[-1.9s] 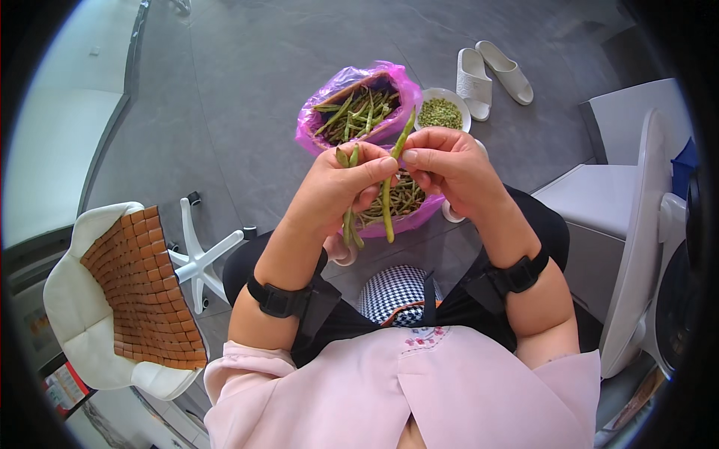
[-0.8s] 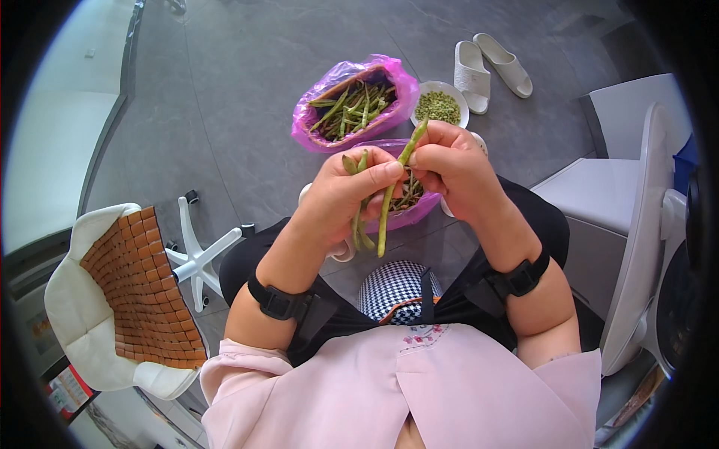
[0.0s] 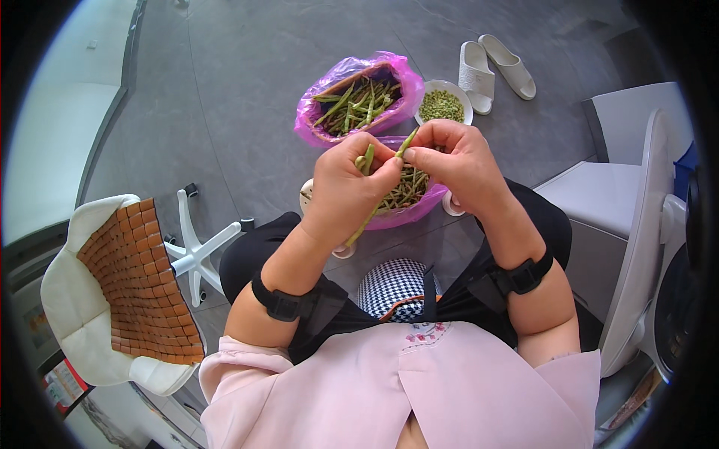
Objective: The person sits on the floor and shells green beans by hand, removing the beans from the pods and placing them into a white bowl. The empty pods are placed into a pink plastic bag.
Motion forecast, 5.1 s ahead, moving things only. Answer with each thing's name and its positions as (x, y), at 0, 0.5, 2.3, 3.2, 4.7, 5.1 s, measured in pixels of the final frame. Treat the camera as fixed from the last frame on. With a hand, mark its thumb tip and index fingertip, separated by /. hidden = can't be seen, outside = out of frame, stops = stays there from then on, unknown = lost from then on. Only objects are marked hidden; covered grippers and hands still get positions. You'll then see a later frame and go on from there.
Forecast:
long yellow-green bean pod: (391, 175) (396, 176) (386, 183) (386, 197) (389, 204) (382, 193)
right hand: (409, 154)/(409, 150) (412, 157)/(409, 156) (413, 148)/(413, 146) (412, 140)/(414, 140) (423, 156)/(413, 149) (422, 145)/(405, 143)

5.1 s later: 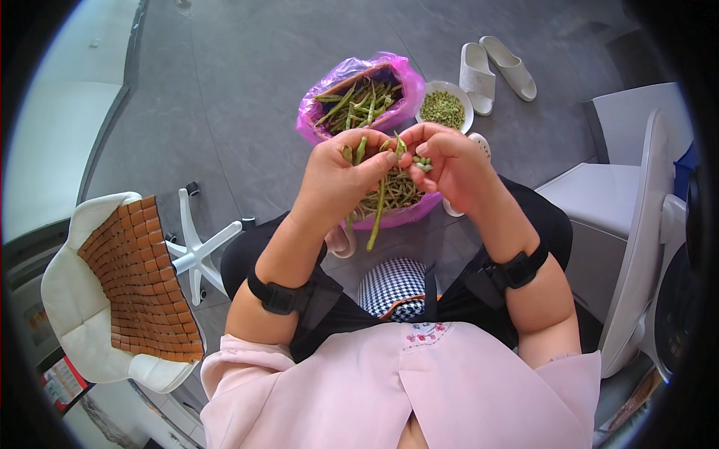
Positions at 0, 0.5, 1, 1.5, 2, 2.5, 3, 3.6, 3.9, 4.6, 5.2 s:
long yellow-green bean pod: (382, 191) (382, 194) (395, 169) (394, 167) (395, 171) (396, 166) (392, 161) (386, 158) (390, 158) (399, 161) (387, 150)
left hand: (393, 156)/(393, 151) (395, 168)/(393, 135) (402, 167)/(394, 158) (400, 167)/(394, 164) (401, 176)/(392, 168) (395, 176)/(387, 168) (393, 173)/(384, 164) (393, 164)/(381, 158) (398, 166)/(384, 162) (399, 161)/(397, 161) (385, 152)/(387, 154)
right hand: (422, 144)/(405, 142) (415, 126)/(397, 142) (413, 128)/(406, 131) (410, 132)/(400, 140) (403, 139)/(399, 145) (408, 138)/(398, 140) (416, 149)/(393, 143) (400, 150)/(396, 146) (403, 153)/(404, 150) (414, 149)/(408, 147) (408, 151)/(404, 146)

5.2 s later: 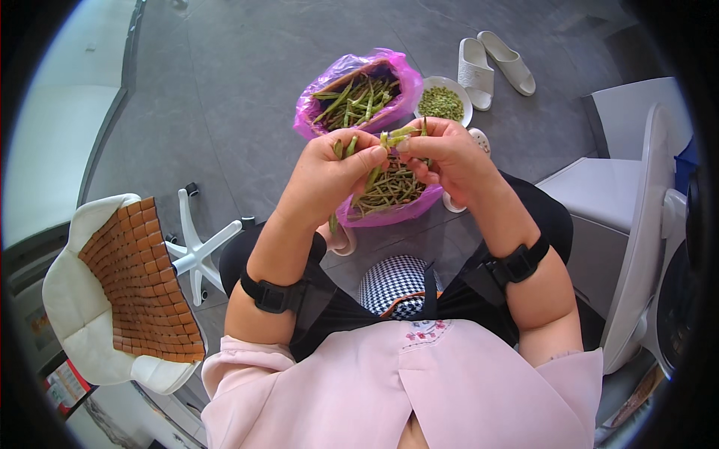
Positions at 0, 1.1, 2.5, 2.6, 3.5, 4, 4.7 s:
long yellow-green bean pod: (384, 146) (400, 155) (391, 151) (391, 151) (392, 150) (393, 142) (403, 141)
left hand: (382, 148)/(384, 150) (392, 172)/(389, 165) (397, 164)/(385, 158) (397, 164)/(386, 158) (396, 159)/(388, 157) stops
right hand: (405, 146)/(402, 142) (417, 132)/(413, 131) (401, 146)/(399, 147) (402, 147)/(399, 147) (408, 142)/(405, 142) (408, 122)/(404, 126) (405, 147)/(401, 142)

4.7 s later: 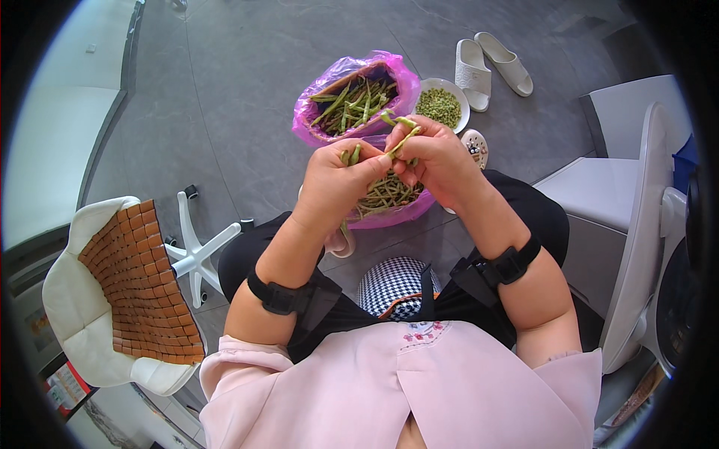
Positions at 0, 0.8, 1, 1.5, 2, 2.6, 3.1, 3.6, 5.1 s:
long yellow-green bean pod: (399, 144) (387, 138) (402, 132) (392, 135) (391, 137) (389, 147) (387, 141) (395, 140) (384, 139)
small bunch of green bean pods: (349, 159) (346, 157) (341, 157) (347, 155) (342, 188) (332, 166) (337, 165) (347, 176) (349, 157)
left hand: (387, 161)/(385, 164) (382, 150)/(381, 154) (381, 156)/(380, 155) (381, 161)/(376, 159) (380, 151)/(383, 157) (374, 156)/(372, 157) (379, 160)/(376, 159) (386, 157)/(382, 160) (381, 156)/(379, 154)
right hand: (401, 149)/(397, 144) (396, 148)/(397, 140) (404, 138)/(401, 129) (396, 141)/(397, 137) (405, 138)/(404, 138) (416, 149)/(399, 143) (397, 144)/(392, 139) (397, 147)/(397, 147) (392, 142)/(389, 143)

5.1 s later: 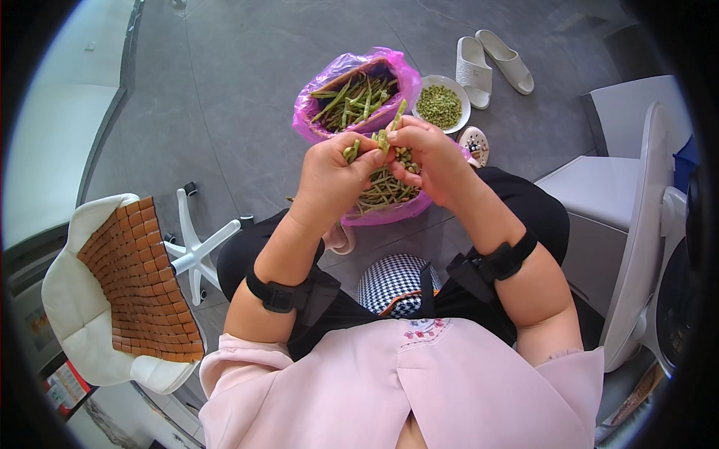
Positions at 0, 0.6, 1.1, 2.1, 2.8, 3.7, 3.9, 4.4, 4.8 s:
long yellow-green bean pod: (385, 135) (385, 135) (383, 134) (366, 141) hidden hidden hidden hidden hidden
small bunch of green bean pods: (351, 153) (358, 157) (351, 155) (331, 179) (312, 144) hidden hidden (376, 177) (421, 140)
handful of shelled beans: (407, 161) (402, 162) (399, 162) (408, 179) (475, 98) hidden hidden hidden hidden
left hand: (383, 152)/(380, 150) (385, 158)/(377, 148) (382, 160)/(379, 155) (372, 133)/(363, 138) (338, 108)/(338, 110) (362, 181)/(359, 184) (368, 183)/(360, 185) (398, 170)/(394, 171) (436, 99)/(435, 110)
right hand: (393, 138)/(390, 139) (392, 137)/(390, 138) (391, 143)/(385, 142) (383, 165)/(369, 164) (466, 85)/(460, 89) (460, 108)/(457, 108) (462, 113)/(458, 112) (466, 119)/(462, 117) (472, 124)/(468, 122)

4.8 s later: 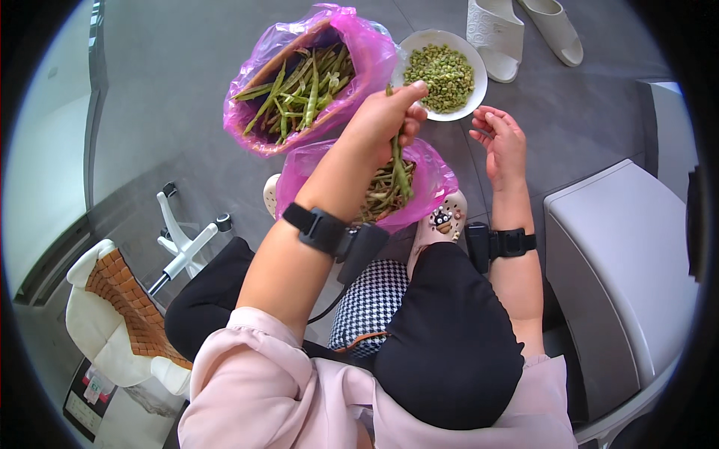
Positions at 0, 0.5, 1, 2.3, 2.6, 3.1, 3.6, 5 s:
small bunch of green bean pods: (395, 152) (365, 248) (241, 439) (200, 378) (201, 353) (177, 344) (187, 335) (183, 346)
plump green bean pod: (400, 166) (376, 216) outside (210, 390) (197, 361) (187, 360) (213, 342) (203, 356)
left hand: (421, 85)/(424, 96) (358, 103)/(423, 149) outside (190, 379)/(206, 372) (201, 361)/(216, 350) (176, 346)/(200, 351) (199, 349)/(217, 341) (207, 368)/(213, 356)
right hand: (487, 113)/(481, 107) (394, 187)/(406, 185) outside (198, 392)/(173, 387) (200, 378)/(183, 370) (180, 376)/(178, 357) (223, 335)/(205, 329) (202, 354)/(202, 357)

